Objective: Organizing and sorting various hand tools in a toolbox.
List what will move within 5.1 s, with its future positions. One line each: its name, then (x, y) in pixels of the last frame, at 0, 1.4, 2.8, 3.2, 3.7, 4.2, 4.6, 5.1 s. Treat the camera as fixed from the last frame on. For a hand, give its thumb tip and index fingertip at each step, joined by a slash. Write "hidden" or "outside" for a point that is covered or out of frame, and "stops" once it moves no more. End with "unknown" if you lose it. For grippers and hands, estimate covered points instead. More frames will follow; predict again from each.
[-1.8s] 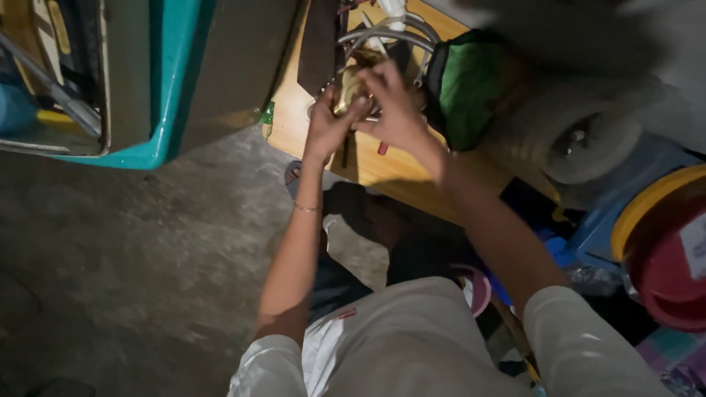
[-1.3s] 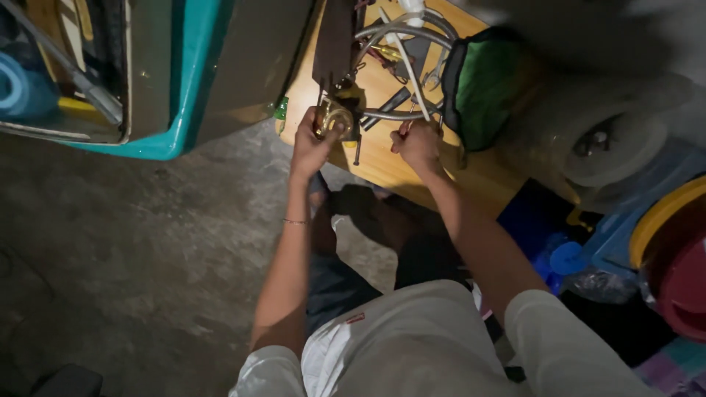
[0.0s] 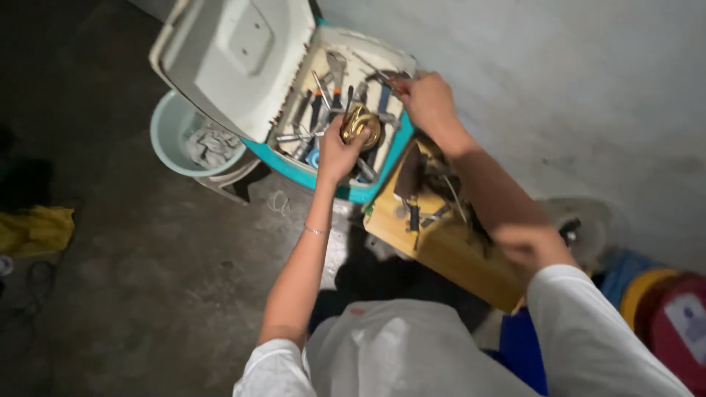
gold tape measure: (360, 127) (341, 61) hidden hidden hidden hidden hidden hidden
Y-shaped socket wrench: hidden hidden hidden hidden (450, 228) (450, 228) (455, 231) (458, 212)
dark L-shaped wrench: (416, 240) (416, 240) (416, 240) (416, 240) (413, 220) (410, 222) (408, 222) (424, 201)
slim metal hand tool: hidden hidden hidden hidden (465, 243) (464, 237) (465, 237) (469, 218)
left hand: (370, 131)/(358, 114) (330, 102)/(325, 97) (428, 123)/(419, 101) (466, 171)/(459, 152) (429, 204)/(425, 194) (417, 215)/(415, 207) (417, 219)/(413, 213) (433, 205)/(429, 199)
right hand: (400, 94)/(401, 87) (348, 53)/(351, 48) (449, 128)/(458, 121) (493, 185)/(498, 175) (456, 247)/(458, 245) (460, 238)/(469, 231) (446, 235)/(456, 235) (459, 224)/(456, 227)

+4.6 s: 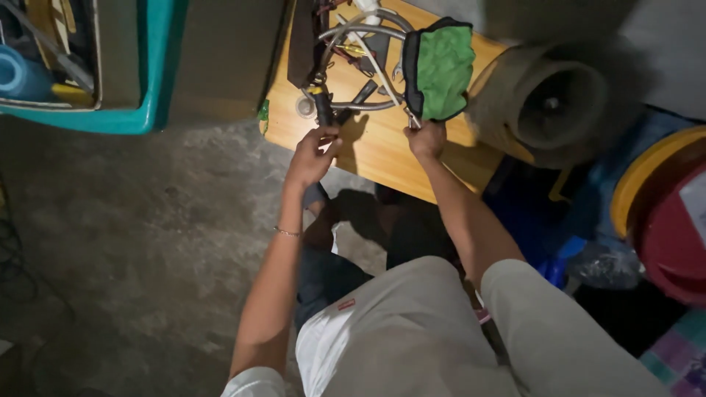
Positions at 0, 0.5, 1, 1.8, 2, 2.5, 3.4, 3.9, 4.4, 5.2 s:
Y-shaped socket wrench: (413, 119) (392, 115) (291, 111) outside outside outside (9, 19) stops
dark L-shaped wrench: (333, 143) (341, 105) (290, 80) outside outside (53, 11) (19, 2) (11, 1) (32, 22) (53, 29)
slim metal hand tool: (427, 124) (412, 122) (342, 130) outside outside outside outside outside outside outside
left hand: (341, 140)/(336, 129) (347, 126)/(341, 114) (241, 190)/(237, 170) outside outside outside outside outside outside outside
right hand: (402, 127)/(416, 123) (398, 134)/(396, 140) (333, 159)/(334, 169) outside/(52, 29) outside outside outside outside outside outside

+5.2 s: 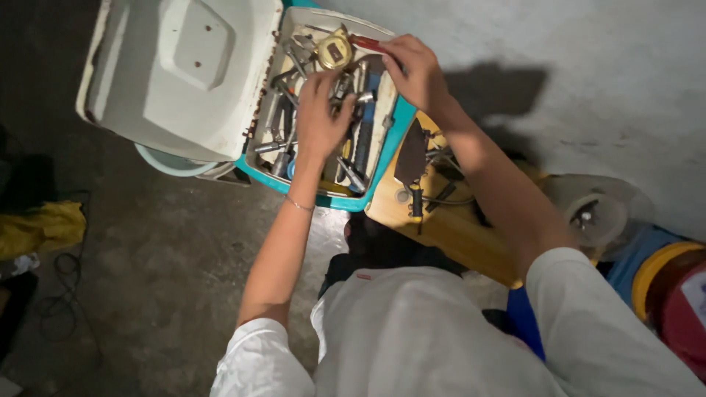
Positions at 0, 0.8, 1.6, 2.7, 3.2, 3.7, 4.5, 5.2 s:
long dark metal file: (440, 197) (440, 197) (440, 197) (420, 193) (356, 164) (366, 158) (375, 161) hidden
short black tool: hidden hidden hidden (446, 176) (404, 141) (387, 134) (384, 132) hidden
left hand: (345, 97)/(331, 72) (472, 155)/(467, 126) (393, 226)/(389, 218) (401, 212)/(400, 204) (358, 177)/(351, 172) (370, 173)/(364, 168) (371, 173)/(373, 160) (420, 178)/(419, 160)
right hand: (387, 60)/(380, 46) (489, 164)/(492, 146) (429, 218)/(423, 215) (434, 183)/(441, 176) (405, 145)/(408, 130) (396, 137)/(382, 129) (397, 136)/(378, 135) (435, 145)/(430, 132)

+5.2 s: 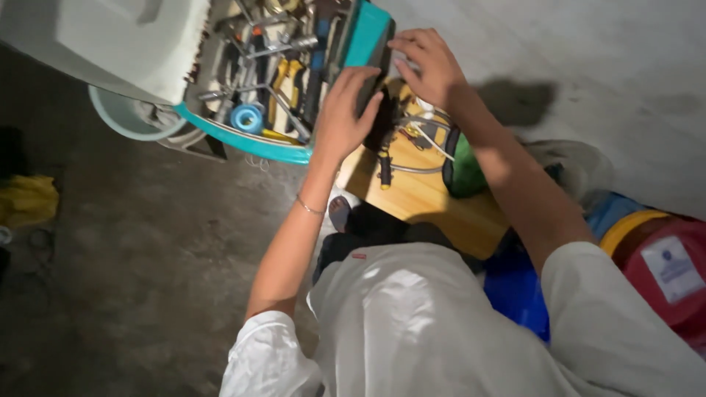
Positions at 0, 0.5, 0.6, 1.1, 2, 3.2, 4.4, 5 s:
flexible metal hose: (421, 143) (421, 143) (421, 143) (397, 90) (434, 53) (497, 73) (297, 106) (208, 113)
left hand: (374, 94)/(372, 69) (372, 158)/(366, 151) (373, 168)/(365, 164) (373, 184)/(357, 170) (386, 151)/(364, 129) (406, 84)/(404, 78) (296, 72)/(295, 56) (210, 129)/(195, 104)
right hand: (396, 63)/(389, 46) (409, 151)/(402, 141) (403, 163)/(398, 154) (408, 177)/(404, 171) (441, 115)/(449, 120) (469, 112)/(480, 102) (356, 74)/(354, 62) (275, 63)/(240, 48)

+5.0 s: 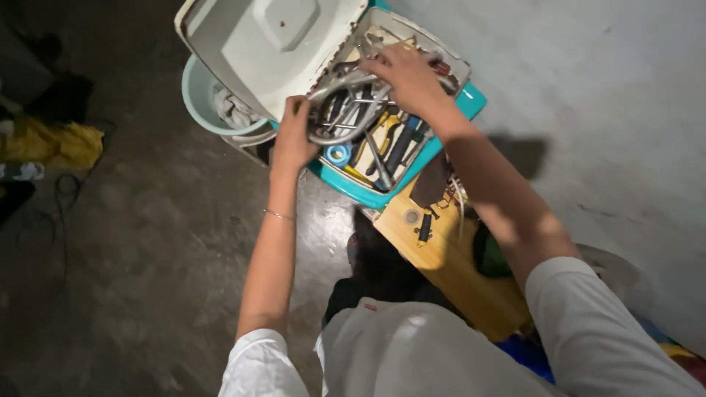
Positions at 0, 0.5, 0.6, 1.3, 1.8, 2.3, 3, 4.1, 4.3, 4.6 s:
flexible metal hose: (353, 105) (378, 104) (380, 104) (374, 110) (369, 110) (359, 111) (348, 99) stops
small yellow screwdriver: hidden hidden hidden hidden hidden hidden hidden (458, 191) (464, 195) (439, 203)
white plastic tube: (460, 210) (460, 210) (460, 210) (460, 210) (460, 210) (460, 210) (460, 210) (460, 210) (460, 210) (441, 188)
left hand: (312, 127)/(311, 101) (367, 164)/(347, 93) (374, 163)/(348, 91) (392, 146)/(353, 96) (382, 142)/(366, 94) (319, 129)/(313, 122) (460, 160)/(455, 121) (427, 205)/(428, 200) (437, 204)/(434, 201) (442, 200)/(440, 197)
right hand: (389, 86)/(366, 66) (383, 129)/(381, 80) (383, 118)/(381, 76) (400, 84)/(397, 59) (394, 96)/(394, 69) (411, 92)/(415, 67) (478, 137)/(488, 109) (460, 198)/(462, 194) (470, 203)/(471, 201) (442, 210)/(443, 205)

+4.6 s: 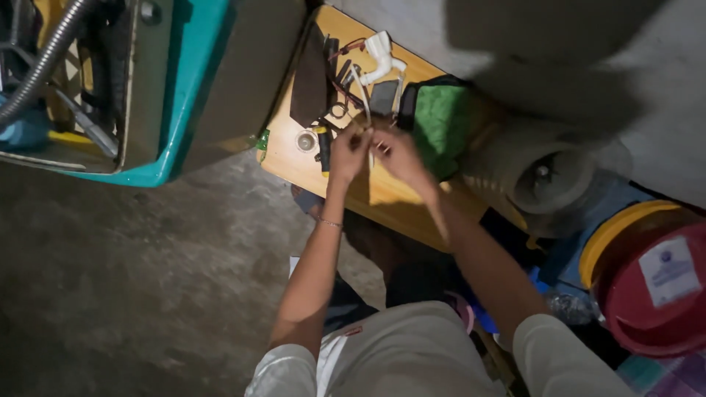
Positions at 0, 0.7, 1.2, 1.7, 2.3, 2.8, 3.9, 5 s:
small yellow screwdriver: (368, 133) (339, 132) (119, 148) (118, 172) (182, 211) (182, 211) hidden hidden
white plastic tube: (365, 107) (374, 73) outside outside outside outside outside hidden
left hand: (371, 131)/(367, 124) (357, 152)/(338, 135) (145, 156)/(107, 139) (124, 157)/(104, 150) outside outside (109, 182)/(42, 145) (357, 151)/(347, 124)
right hand: (374, 144)/(375, 136) (378, 120)/(379, 115) (222, 52)/(221, 26) (111, 53)/(97, 19) outside outside (115, 2)/outside (396, 109)/(403, 92)

